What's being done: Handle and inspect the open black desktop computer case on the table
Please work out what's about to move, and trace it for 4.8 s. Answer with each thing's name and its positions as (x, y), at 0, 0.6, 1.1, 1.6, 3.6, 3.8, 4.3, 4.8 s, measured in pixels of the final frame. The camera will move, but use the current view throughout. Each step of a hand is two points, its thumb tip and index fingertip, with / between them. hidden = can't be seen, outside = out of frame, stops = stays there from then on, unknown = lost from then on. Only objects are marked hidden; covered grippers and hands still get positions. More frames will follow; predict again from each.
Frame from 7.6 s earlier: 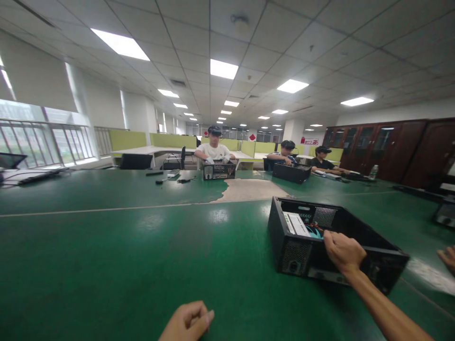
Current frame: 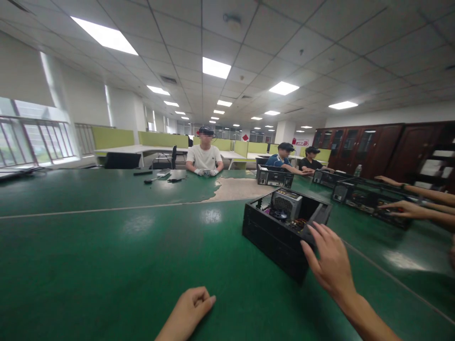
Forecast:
open black computer case with red card: (286, 227) (282, 221) (246, 307) (261, 335) (237, 229) (241, 256) (240, 299) outside
left hand: (218, 296)/(205, 310) (210, 296)/(197, 314) (170, 274)/(178, 259) outside unknown
right hand: (303, 249)/(305, 233) (245, 212)/(254, 214) (301, 291)/(315, 308) (266, 330)/(256, 317) (297, 211)/(295, 209) (284, 236)/(286, 199) unknown

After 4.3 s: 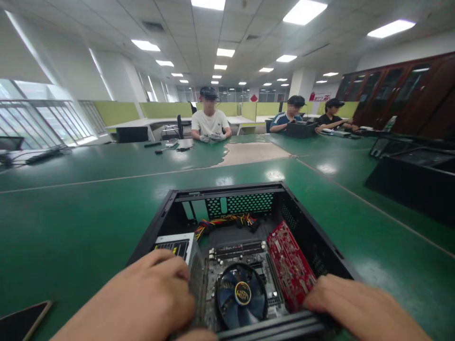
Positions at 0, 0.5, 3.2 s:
open black computer case with red card: (241, 237) (240, 268) (213, 131)

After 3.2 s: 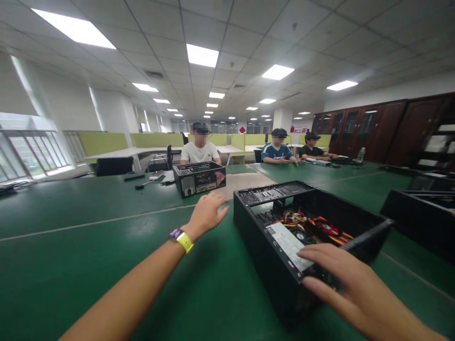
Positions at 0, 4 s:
open black computer case with white label: (309, 237) (222, 179)
left hand: (227, 207)/(228, 202) outside

